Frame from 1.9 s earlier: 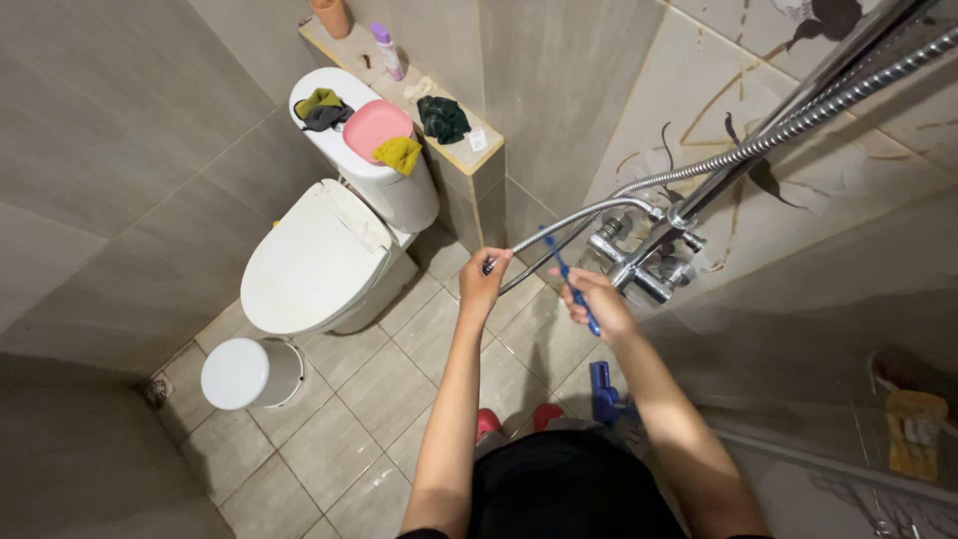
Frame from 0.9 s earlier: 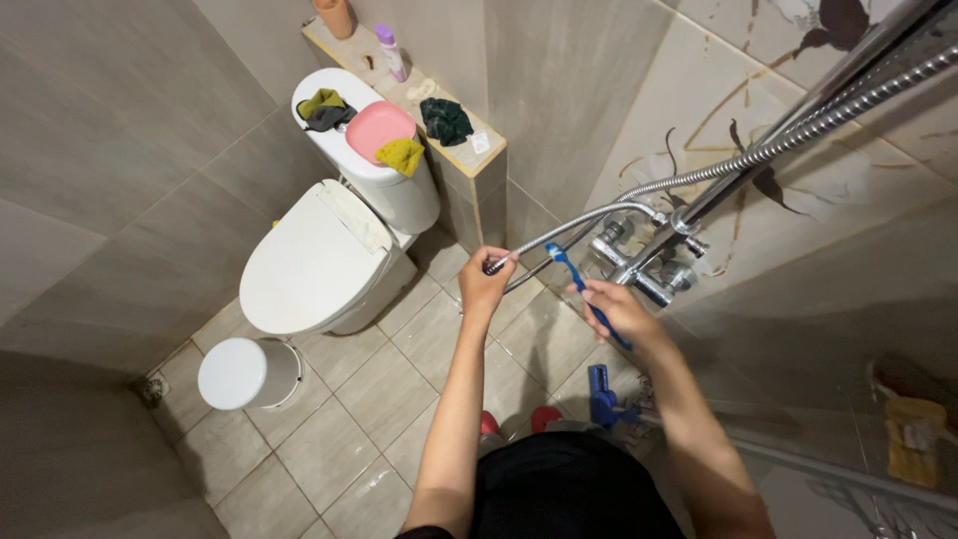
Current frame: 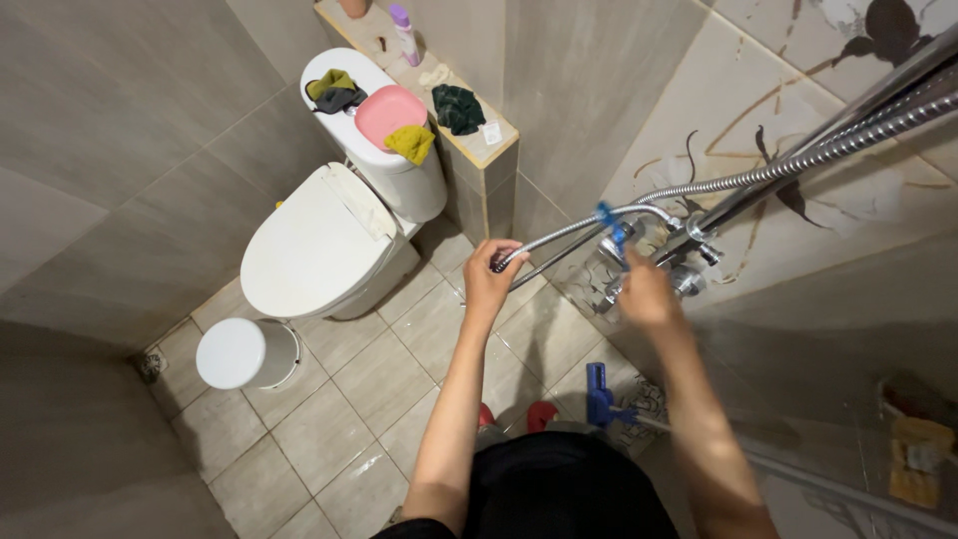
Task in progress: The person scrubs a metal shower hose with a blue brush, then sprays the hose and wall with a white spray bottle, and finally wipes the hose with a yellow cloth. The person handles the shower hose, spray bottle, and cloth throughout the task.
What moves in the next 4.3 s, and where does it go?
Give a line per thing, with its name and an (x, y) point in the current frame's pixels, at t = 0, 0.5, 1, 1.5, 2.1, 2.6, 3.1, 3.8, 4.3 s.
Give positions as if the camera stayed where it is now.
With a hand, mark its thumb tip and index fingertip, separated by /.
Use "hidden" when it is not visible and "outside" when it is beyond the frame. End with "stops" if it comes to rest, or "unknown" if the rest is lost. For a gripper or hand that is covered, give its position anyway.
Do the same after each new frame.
blue toothbrush: (617, 240) (616, 242) (582, 251) (601, 242) (627, 232) (623, 235) (621, 240) (614, 240) (624, 261)
metal shower hose: (557, 258) (564, 259) (567, 271) (572, 260) (580, 265) (582, 274) (578, 277) (584, 282) (574, 269)
left hand: (526, 256)/(516, 247) (535, 250)/(526, 246) (536, 248)/(528, 246) (530, 235)/(532, 241) (537, 231)/(539, 240) (539, 230)/(540, 243) (539, 236)/(545, 258) (542, 240)/(548, 257) (543, 246)/(541, 247)
right hand: (630, 281)/(628, 242) (627, 278)/(625, 245) (598, 288)/(592, 255) (608, 290)/(611, 252) (625, 276)/(632, 243) (614, 274)/(627, 243) (612, 284)/(624, 247) (611, 286)/(621, 247) (626, 263)/(612, 247)

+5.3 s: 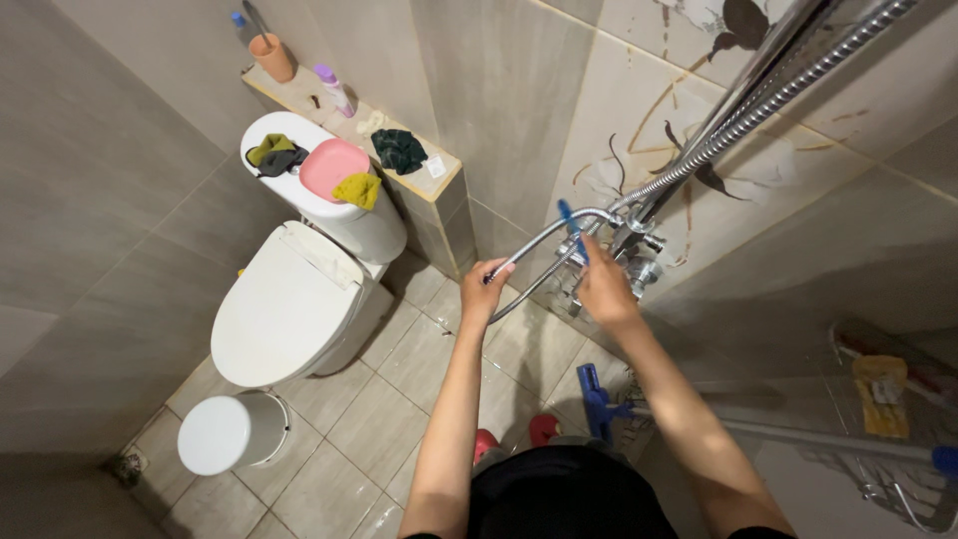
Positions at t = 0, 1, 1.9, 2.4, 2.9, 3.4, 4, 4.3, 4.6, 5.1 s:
blue toothbrush: (575, 234) (592, 234) (588, 243) (577, 259) (570, 263) (589, 255) (593, 231) (575, 224) (576, 221) (600, 237)
metal shower hose: (536, 281) (543, 273) (547, 275) (539, 280) (541, 276) (542, 273) (540, 274) (538, 272) (534, 262) (544, 276)
left hand: (511, 267)/(506, 260) (509, 257)/(505, 261) (498, 242)/(505, 264) (501, 251)/(507, 259) (507, 257)/(508, 260) (505, 258)/(507, 263) (502, 263)/(506, 262) (506, 259)/(503, 254) (498, 253)/(494, 248) (511, 249)/(511, 248)
right hand: (591, 279)/(587, 235) (600, 283)/(601, 239) (590, 286)/(596, 258) (578, 296)/(570, 278) (580, 264)/(557, 260) (596, 251)/(574, 248) (611, 263)/(602, 243) (592, 281)/(590, 234) (588, 281)/(589, 232) (594, 286)/(603, 259)

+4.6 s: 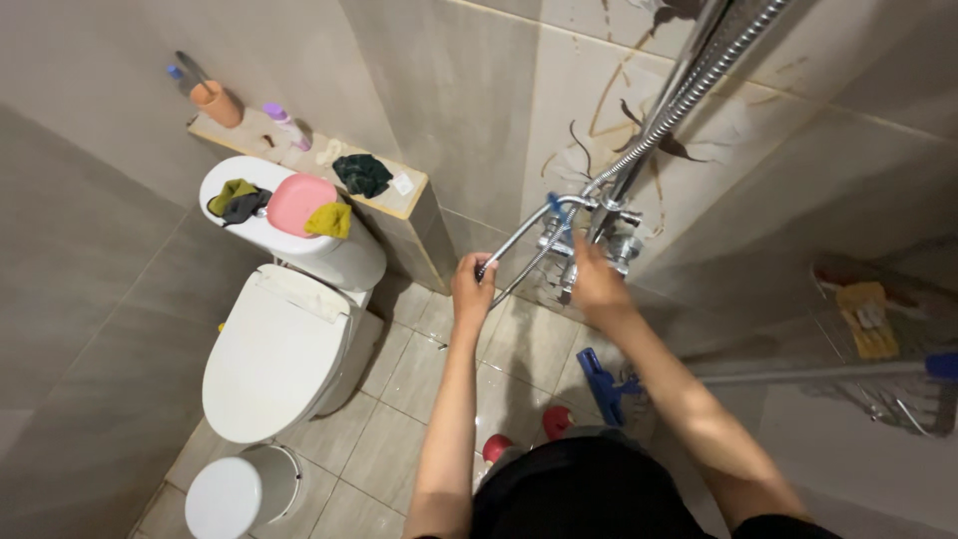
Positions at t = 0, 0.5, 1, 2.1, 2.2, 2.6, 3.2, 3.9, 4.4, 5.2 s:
blue toothbrush: (564, 220) (590, 232) (589, 230) (596, 261) (599, 255) (597, 252) (515, 270) (379, 200) (377, 184) (402, 161)
metal shower hose: (530, 266) (543, 280) (545, 277) (575, 273) (579, 277) (583, 290) (486, 272) (445, 216) stops
left hand: (493, 263)/(488, 259) (505, 257)/(504, 256) (504, 258)/(507, 262) (512, 264)/(520, 268) (517, 269)/(525, 274) (517, 275)/(524, 277) (471, 267)/(468, 256) (327, 240)/(326, 229) (332, 244)/(329, 230) (355, 225)/(353, 205)
right hand: (585, 277)/(579, 229) (592, 281)/(596, 253) (583, 274)/(588, 258) (593, 296)/(589, 293) (602, 274)/(590, 278) (606, 256)/(592, 262) (512, 287)/(503, 285) (394, 210)/(388, 201) (392, 201)/(386, 185) (406, 205)/(396, 201)

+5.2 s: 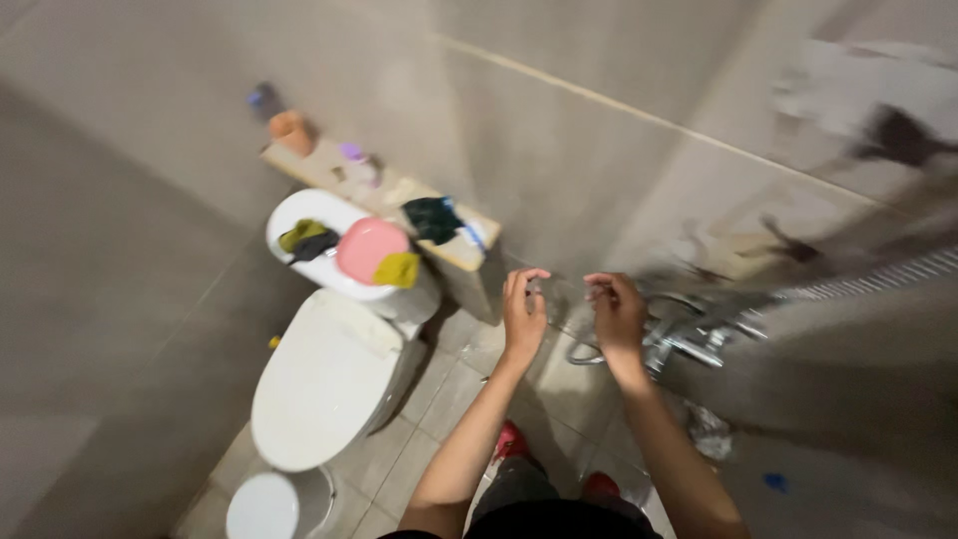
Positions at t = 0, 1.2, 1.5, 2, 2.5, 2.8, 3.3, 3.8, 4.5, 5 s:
metal shower hose: (666, 332) (666, 332) (666, 332) (666, 332) (666, 332) (666, 332) (666, 332) outside outside (946, 204)
left hand: (536, 294)/(543, 276) (856, 342)/(868, 321) (876, 371)/(877, 318) (882, 504)/(897, 405) outside/(919, 460) (953, 463)/outside outside outside outside outside
right hand: (600, 287)/(591, 279) outside outside outside outside outside outside unknown

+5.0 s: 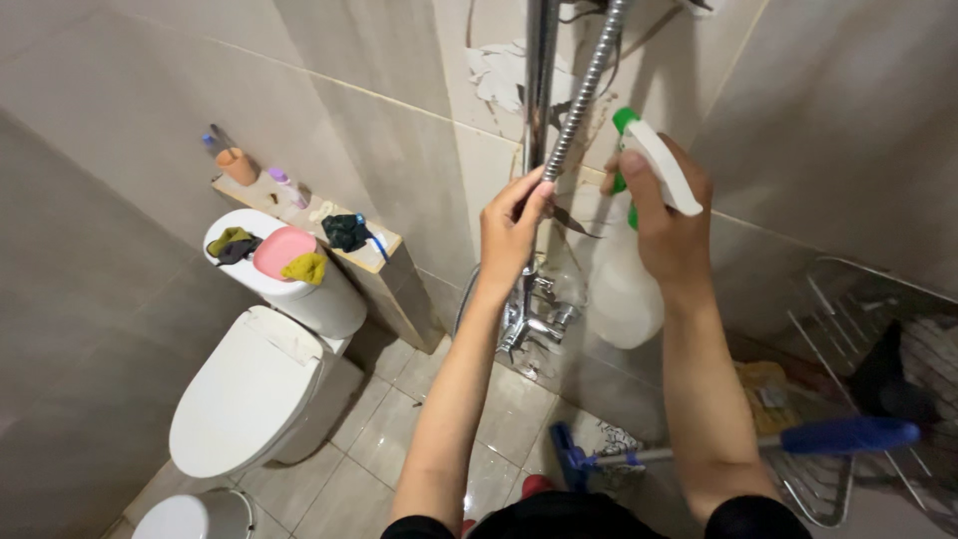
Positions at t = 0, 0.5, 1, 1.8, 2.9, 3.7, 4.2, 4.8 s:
metal shower hose: (549, 178) (538, 187) (523, 208) (504, 223) (515, 235) (484, 257) (488, 267) (462, 207)
white spray bottle with green nozzle: (629, 266) (604, 293) (590, 317) (580, 334) (619, 272) (580, 334) (582, 342) (593, 353)
left hand: (548, 188)/(549, 164) (536, 198)/(534, 172) (521, 218)/(524, 206) (517, 220)/(503, 205) (527, 226)/(513, 216) (484, 264)/(478, 254) (498, 268)/(491, 254) (454, 219)/(451, 200)
right hand: (633, 157)/(613, 159) (601, 192)/(586, 199) (576, 222)/(562, 217) (559, 249)/(549, 239) (620, 159)/(603, 141) (578, 264)/(563, 259) (586, 261)/(568, 244) (590, 272)/(578, 275)

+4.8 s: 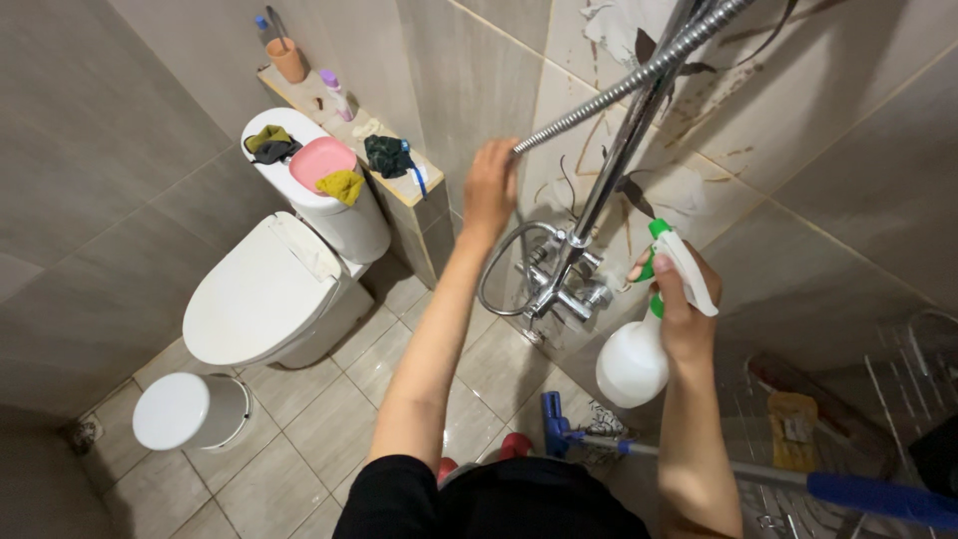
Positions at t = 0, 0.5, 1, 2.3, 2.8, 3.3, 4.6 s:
metal shower hose: (518, 150) (433, 190) (425, 231) (426, 249) (417, 249) (421, 250) (423, 261)
white spray bottle with green nozzle: (639, 341) (609, 334) (554, 328) (556, 320) (525, 334) (500, 351) (481, 385)
left hand: (513, 162)/(515, 139) (434, 203)/(430, 183) (440, 234)/(431, 216) (418, 253)/(431, 257) (430, 255)/(418, 240) (431, 256)/(415, 235) (412, 263)/(424, 262)
right hand: (661, 255)/(643, 254) (620, 251)/(605, 245) (530, 243)/(521, 232) (573, 232)/(561, 219) (521, 251)/(514, 240) (484, 274)/(481, 265) (452, 309)/(449, 308)

